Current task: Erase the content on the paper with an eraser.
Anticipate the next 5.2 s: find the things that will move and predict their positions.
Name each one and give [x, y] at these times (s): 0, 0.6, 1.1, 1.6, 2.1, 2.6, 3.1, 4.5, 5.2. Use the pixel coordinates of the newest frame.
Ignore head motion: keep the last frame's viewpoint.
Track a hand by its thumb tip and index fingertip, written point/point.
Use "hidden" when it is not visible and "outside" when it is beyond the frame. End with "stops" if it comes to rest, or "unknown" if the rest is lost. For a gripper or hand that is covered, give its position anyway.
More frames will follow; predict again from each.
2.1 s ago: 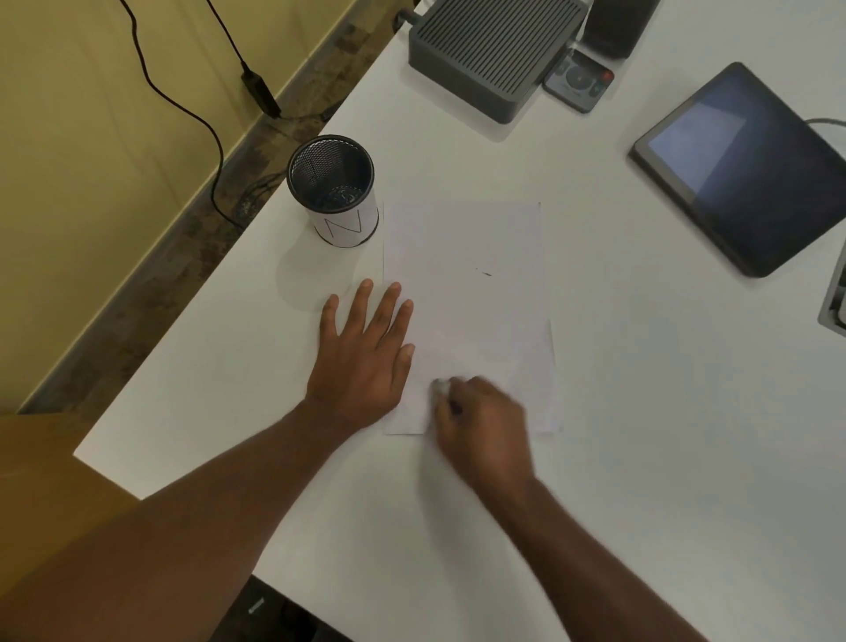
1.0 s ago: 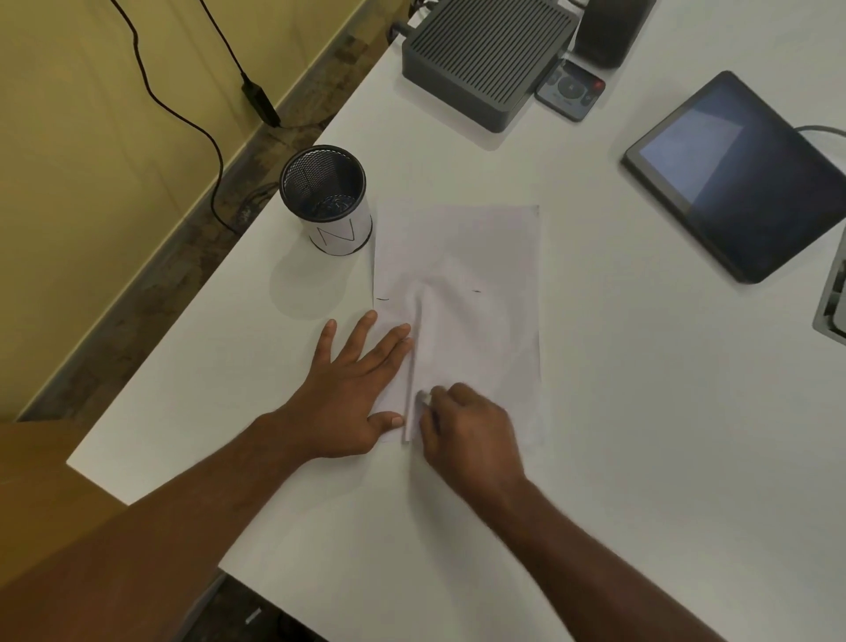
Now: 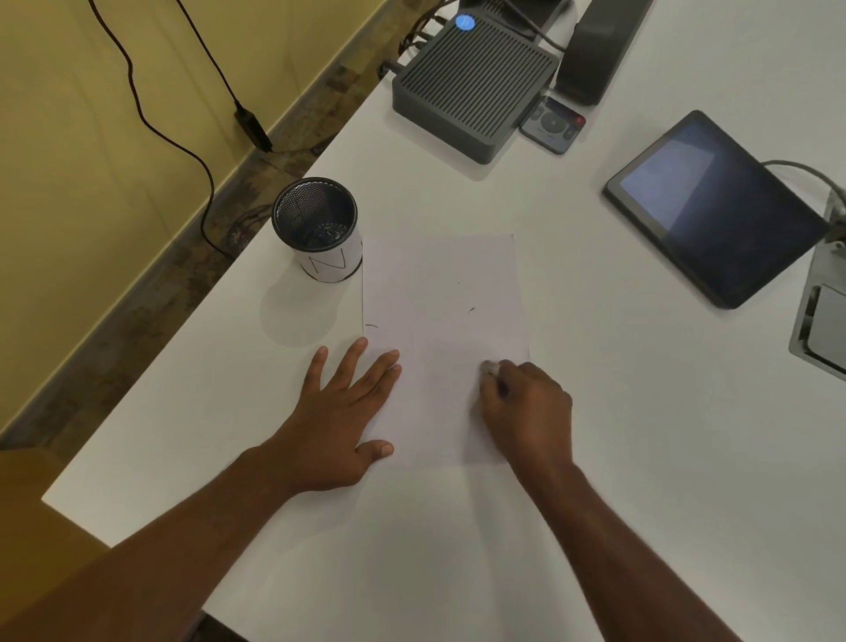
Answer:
small white eraser: [489, 368] [432, 361] [470, 301] [415, 314] [427, 282] [455, 294] [487, 317] [434, 434] [457, 345]
left hand: [390, 440]/[394, 360] [387, 442]/[395, 363] [379, 445]/[391, 371] [380, 416]/[389, 373] stops
right hand: [487, 375]/[491, 396] [454, 350]/[462, 371] [476, 305]/[482, 328] [426, 319]/[433, 339] [434, 288]/[443, 309] [469, 294]/[479, 322] [493, 322]/[499, 348] [438, 442]/[448, 460] [454, 349]/[461, 386]

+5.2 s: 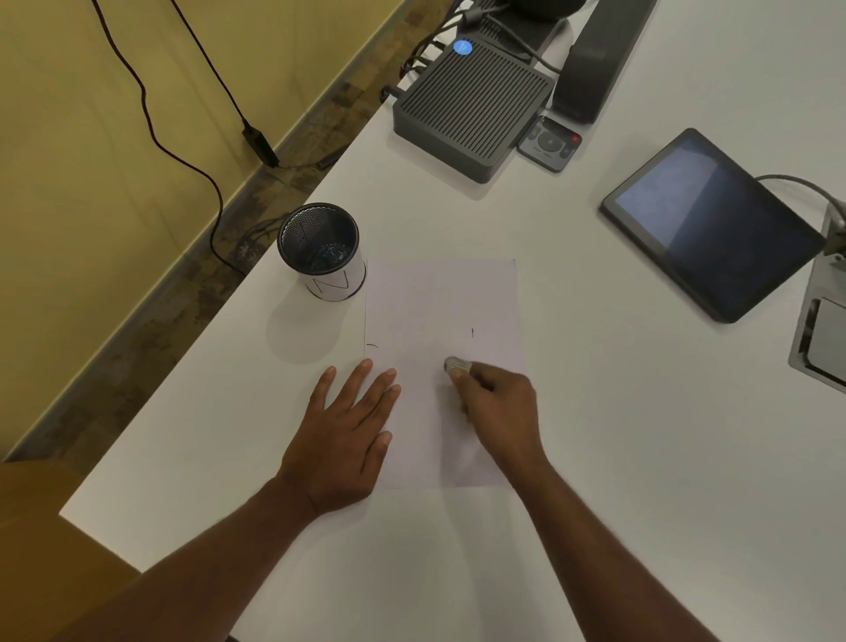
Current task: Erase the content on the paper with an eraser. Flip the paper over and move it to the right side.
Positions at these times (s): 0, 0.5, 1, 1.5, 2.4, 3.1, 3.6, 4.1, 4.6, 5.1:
small white eraser: [456, 364] [446, 372] [463, 358] [554, 358] [576, 367] [576, 367] hidden hidden hidden hidden
white sheet of paper: [444, 369] [444, 369] [444, 369] [444, 369] [447, 368] [450, 312] [513, 320] [584, 384] [583, 378] [583, 378]
left hand: [384, 429]/[391, 381] [429, 361]/[438, 363] [397, 373]/[412, 379] [379, 382]/[400, 348] [370, 418]/[363, 380] [349, 412]/[349, 379] [368, 418]/[363, 381] [383, 461]/[383, 422] [318, 402]/[331, 381] [349, 299]/[275, 248]
right hand: [455, 366]/[462, 402] [441, 379]/[427, 390] [461, 362]/[452, 372] [558, 356]/[561, 364] [518, 406]/[524, 426] [491, 387]/[513, 437] [583, 375]/[580, 412] [677, 453]/[665, 444] [632, 433]/[652, 419] [354, 369]/[404, 337]

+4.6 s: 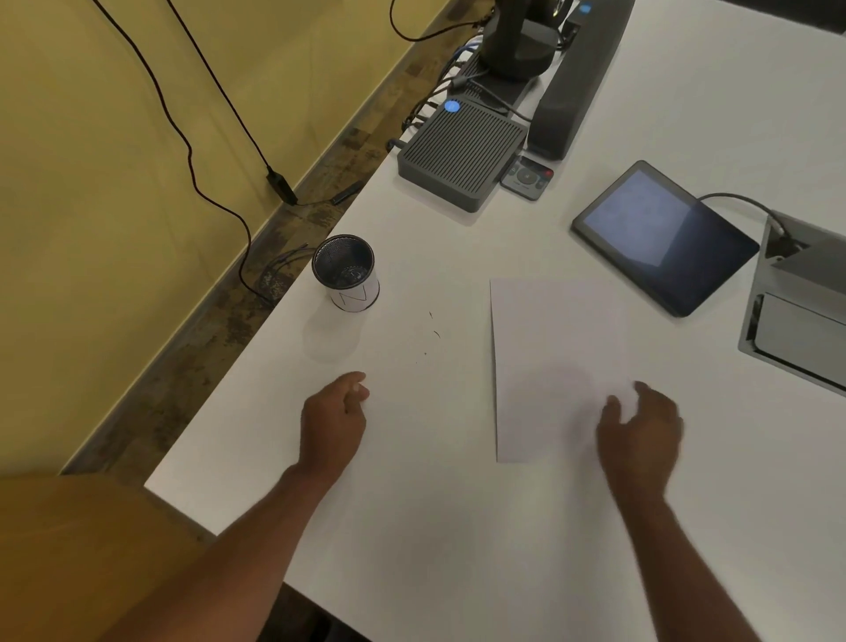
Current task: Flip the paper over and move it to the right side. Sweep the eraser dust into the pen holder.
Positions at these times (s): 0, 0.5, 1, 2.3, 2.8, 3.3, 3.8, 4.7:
black mesh pen holder with white label: [346, 274] [346, 274] [323, 259] [263, 292] stops
left hand: [345, 391]/[355, 374] [367, 309]/[306, 272] [349, 271]/[298, 239] [290, 306]/[255, 273] [288, 306]/[257, 275] [290, 308]/[256, 277] [289, 306]/[257, 278] [282, 303]/[253, 280]
right hand: [598, 404]/[616, 394] [372, 364]/[412, 337] [389, 331]/[419, 309] [313, 320]/[342, 293] [310, 327]/[348, 304] [315, 326]/[355, 306] [298, 326]/[338, 306] [241, 322]/[285, 298]

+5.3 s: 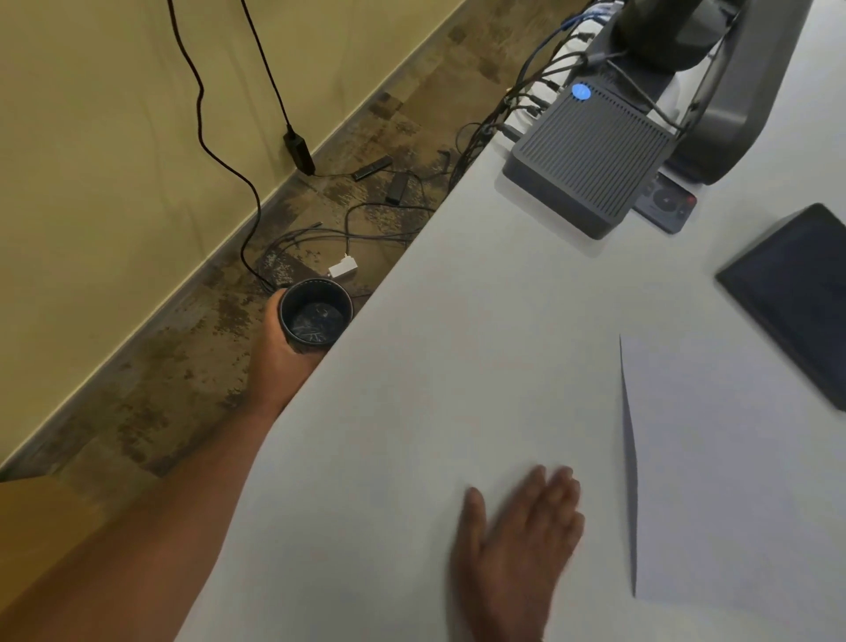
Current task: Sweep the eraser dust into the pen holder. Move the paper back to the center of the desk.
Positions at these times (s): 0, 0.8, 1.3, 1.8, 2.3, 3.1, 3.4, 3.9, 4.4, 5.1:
black mesh pen holder with white label: [316, 316] [316, 318] [314, 316] [316, 312] [319, 309] [313, 309] [317, 311] [304, 307] [435, 267] [459, 294]
left hand: [355, 342]/[301, 283] [352, 342]/[299, 284] [351, 344]/[301, 283] [354, 337]/[301, 285] [349, 331]/[303, 281] [338, 325]/[304, 281] [354, 335]/[302, 282] [339, 325]/[282, 281] [474, 303]/[409, 232] [481, 369]/[420, 328]
right hand: [480, 492]/[542, 476] [509, 542]/[570, 510] [376, 396]/[444, 363] [467, 296]/[513, 276] [375, 304]/[423, 267] [313, 324]/[340, 284] [415, 319]/[467, 304] [327, 394]/[354, 337] [397, 489]/[419, 422] [601, 490]/[638, 450]

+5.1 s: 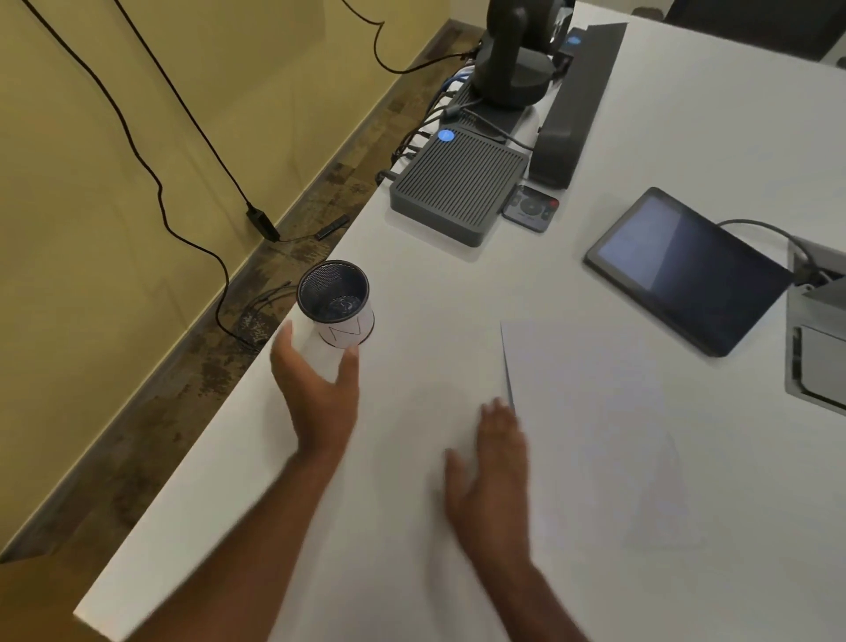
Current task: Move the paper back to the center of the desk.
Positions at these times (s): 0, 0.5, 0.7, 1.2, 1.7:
small white eraser: hidden hidden hidden [580, 408] [562, 401]
white sheet of paper: [592, 429] [582, 429] [581, 429] [464, 433] [448, 439]
left hand: [362, 362]/[309, 337] [525, 448]/[508, 418] [520, 442]/[502, 416] [396, 464]/[391, 444] [381, 462]/[370, 445]
right hand: [471, 449]/[505, 411] [638, 416]/[664, 421] [641, 425]/[668, 417] [542, 443]/[542, 422] [565, 416]/[562, 423]

